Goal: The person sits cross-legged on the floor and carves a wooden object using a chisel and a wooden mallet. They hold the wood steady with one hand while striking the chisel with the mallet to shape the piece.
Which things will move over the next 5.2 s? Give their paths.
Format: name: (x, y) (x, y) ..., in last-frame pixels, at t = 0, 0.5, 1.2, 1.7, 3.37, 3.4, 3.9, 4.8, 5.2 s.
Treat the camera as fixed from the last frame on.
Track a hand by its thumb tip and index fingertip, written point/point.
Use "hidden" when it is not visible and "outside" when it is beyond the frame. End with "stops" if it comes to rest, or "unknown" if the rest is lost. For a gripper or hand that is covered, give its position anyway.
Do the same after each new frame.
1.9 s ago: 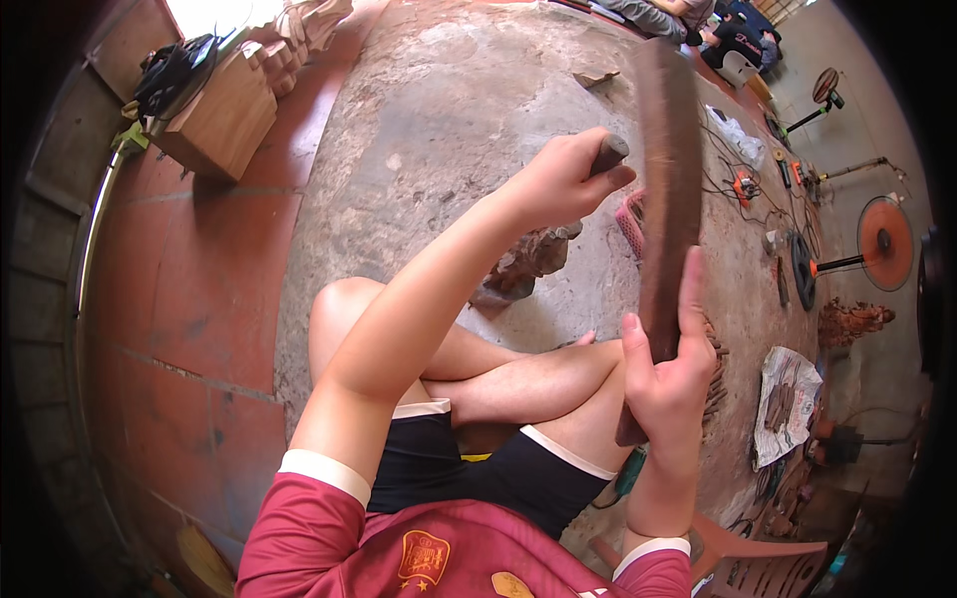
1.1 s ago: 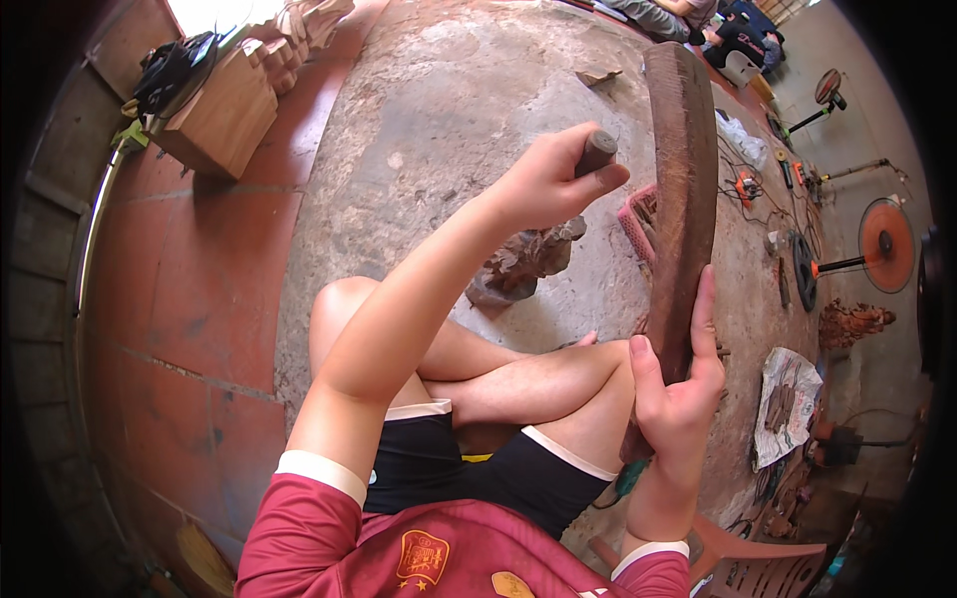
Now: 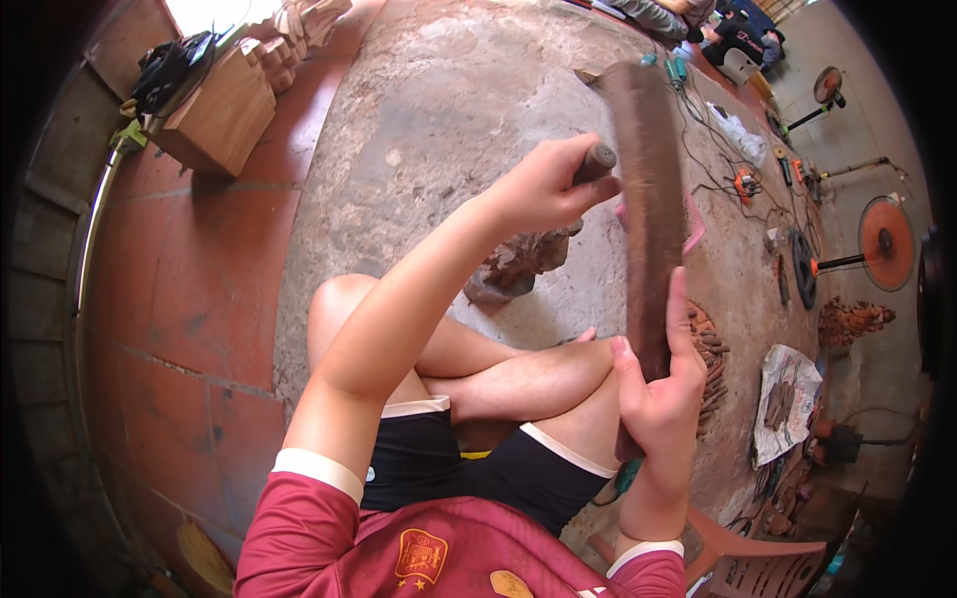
long wooden mallet stick: (653, 247) (639, 263) (663, 283) (665, 292) (612, 321) (614, 321) (613, 314) (603, 201) (592, 206)
wooden-handled chisel: (592, 164) (592, 187) (554, 155) (549, 154) (501, 146) (503, 145) (492, 148) (513, 155) (502, 171)
dark wooden carved figure: (522, 257) (522, 257) (522, 257) (522, 257) (537, 216) (539, 216) (533, 206) (552, 212) (550, 211)
left hand: (620, 190)/(602, 175) (617, 211)/(621, 187) (590, 164)/(571, 166) (585, 163)/(567, 165) (530, 159)/(528, 154) (533, 155)/(531, 151) (527, 137)/(524, 139) (546, 153)/(546, 151) (536, 156)/(538, 147)
right hand: (626, 339)/(684, 267) (609, 366)/(666, 298) (620, 385)/(677, 318) (623, 385)/(676, 321) (601, 346)/(625, 314) (600, 346)/(624, 314) (602, 340)/(622, 310) (576, 200)/(600, 202) (577, 194)/(582, 200)

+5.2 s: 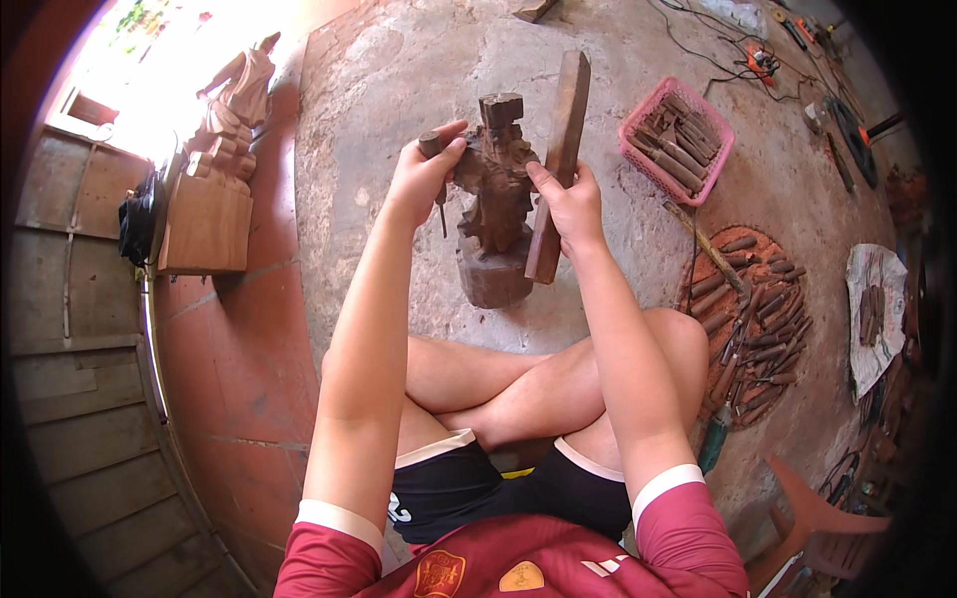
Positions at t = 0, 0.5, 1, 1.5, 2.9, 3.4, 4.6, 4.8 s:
long wooden mallet stick: (559, 167) (575, 174) (573, 177) (579, 186) (567, 186) (578, 188) (588, 192) (587, 195)
wooden-handled chisel: (437, 176) (451, 177) (450, 176) (461, 170) (441, 189) (456, 180) (473, 186) (465, 197)
dark wooden carved figure: (496, 205) (510, 203) (509, 206) (517, 217) (503, 214) (514, 213) (524, 216) (524, 216)
left hand: (464, 143)/(468, 128) (481, 146)/(485, 132) (484, 147)/(484, 138) (497, 173)/(498, 146) (481, 160)/(483, 143) (502, 166)/(489, 168) (517, 178)/(498, 175) (514, 189)/(493, 176)
right hand: (531, 164)/(549, 163) (549, 163)/(562, 168) (549, 169)/(561, 171) (559, 181)/(566, 179) (539, 181)/(554, 183) (559, 176)/(560, 182) (570, 176)/(571, 184) (569, 175)/(570, 184)

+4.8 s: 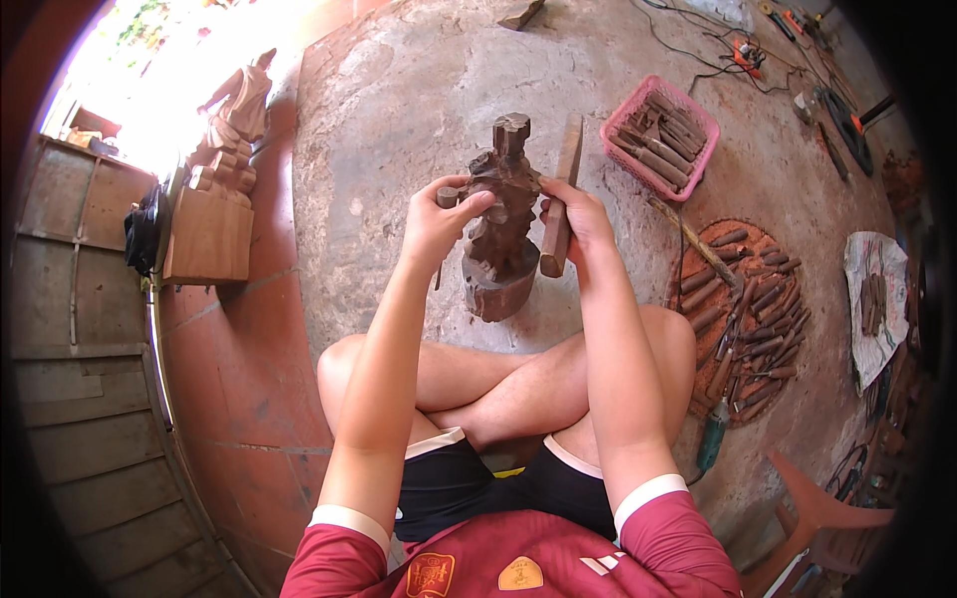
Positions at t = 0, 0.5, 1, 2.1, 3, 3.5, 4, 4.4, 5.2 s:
long wooden mallet stick: (564, 196) (552, 200) (531, 203) (551, 202) (559, 198) (568, 197) (575, 198) (574, 202) (603, 202)
wooden-handled chisel: (446, 203) (426, 245) (420, 248) (436, 248) (446, 236) (456, 217) (467, 225) (473, 224) (496, 193)
dark wooden carved figure: (502, 220) (491, 218) (474, 217) (491, 215) (498, 218) (511, 225) (522, 232) (523, 235) (521, 252)
left hand: (490, 193)/(473, 182) (459, 199)/(448, 188) (433, 196)/(431, 180) (457, 191)/(447, 176) (474, 194)/(462, 183) (494, 206)/(477, 206) (501, 220)/(490, 213) (492, 218)/(485, 212) (521, 213)/(510, 182)
right hand: (545, 178)/(547, 186) (530, 187)/(536, 193) (504, 192)/(510, 193) (533, 179)/(534, 192) (543, 178)/(542, 190) (556, 175)/(550, 182) (560, 182)/(552, 184) (558, 185)/(556, 191) (579, 196)/(593, 193)

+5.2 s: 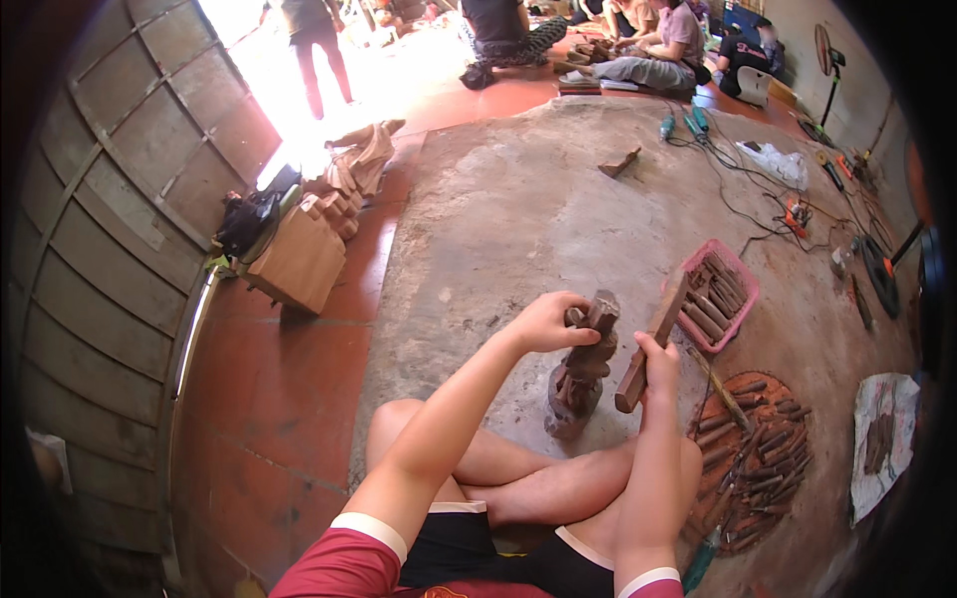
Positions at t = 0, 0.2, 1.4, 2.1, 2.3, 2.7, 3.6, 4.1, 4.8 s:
long wooden mallet stick: (652, 341) (675, 344) (679, 333) (665, 332) (668, 333) (673, 341) (670, 342) (673, 345) (658, 343)
wooden-handled chisel: (576, 317) (569, 308) (588, 327) (564, 352) (565, 349) (522, 342) (520, 368) (520, 381) (487, 380)
dark wooden carved figure: (583, 366) (586, 362) (629, 350) (619, 352) (618, 349) (588, 333) (560, 339) (558, 345) (567, 368)
left hand: (592, 336)/(587, 311) (594, 325)/(578, 305) (617, 354)/(606, 316) (598, 360)/(584, 336) (599, 357)/(581, 342) (554, 322)/(538, 325) (591, 358)/(558, 338) (576, 404)/(559, 336) (555, 403)/(539, 363)
right hand: (635, 333)/(646, 333) (655, 343)/(672, 337) (660, 339)/(673, 327) (651, 336)/(659, 324) (655, 336)/(661, 326) (664, 337)/(663, 333) (659, 341)/(661, 336) (664, 344)/(665, 341) (646, 337)/(652, 331)

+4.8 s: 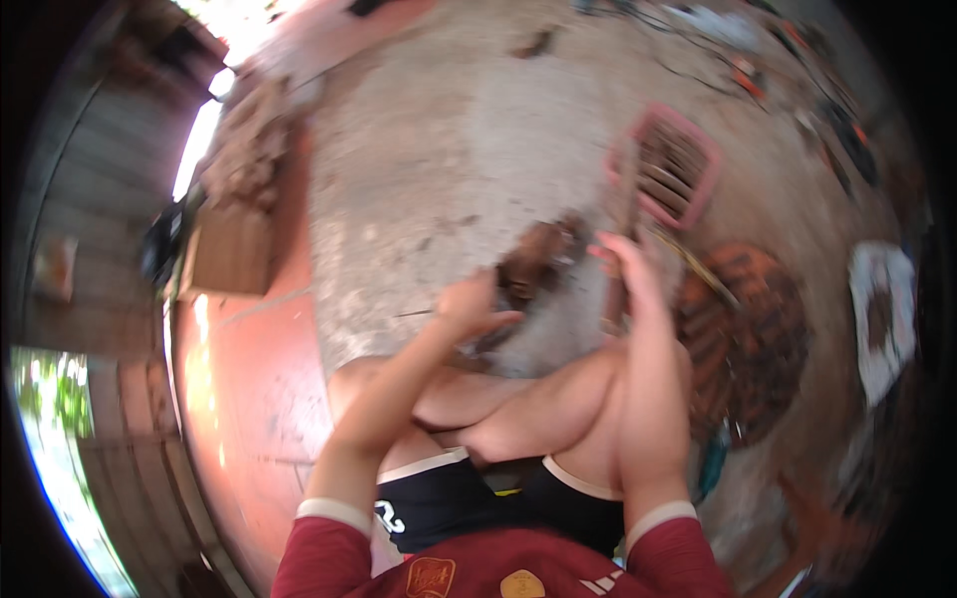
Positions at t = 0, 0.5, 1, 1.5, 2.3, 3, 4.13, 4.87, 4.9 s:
long wooden mallet stick: (622, 236) (645, 234) (644, 235) (630, 234) (624, 240) (612, 249) (609, 288) stops
wooden-handled chisel: (437, 311) (467, 292) (451, 295) (456, 311) (440, 324) (465, 342) (457, 345) (488, 357) (487, 357)
dark wooden carved figure: (522, 278) (522, 276) (512, 292) (513, 296) (495, 306) (490, 315) stops
left hand: (516, 321)/(490, 278) (512, 303)/(501, 273) (498, 313)/(496, 281) (496, 313)/(495, 284) (478, 319)/(479, 293) (490, 328)/(480, 321) (479, 323)/(474, 340) (507, 341)/(494, 353) (507, 341)/(494, 353)
right hand: (606, 232)/(613, 223) (638, 236)/(634, 232) (635, 243)/(630, 237) (621, 245)/(620, 235) (614, 247)/(610, 240) (605, 259)/(602, 253) (610, 287)/(603, 295) (600, 290)/(595, 296) (599, 291)/(595, 296)

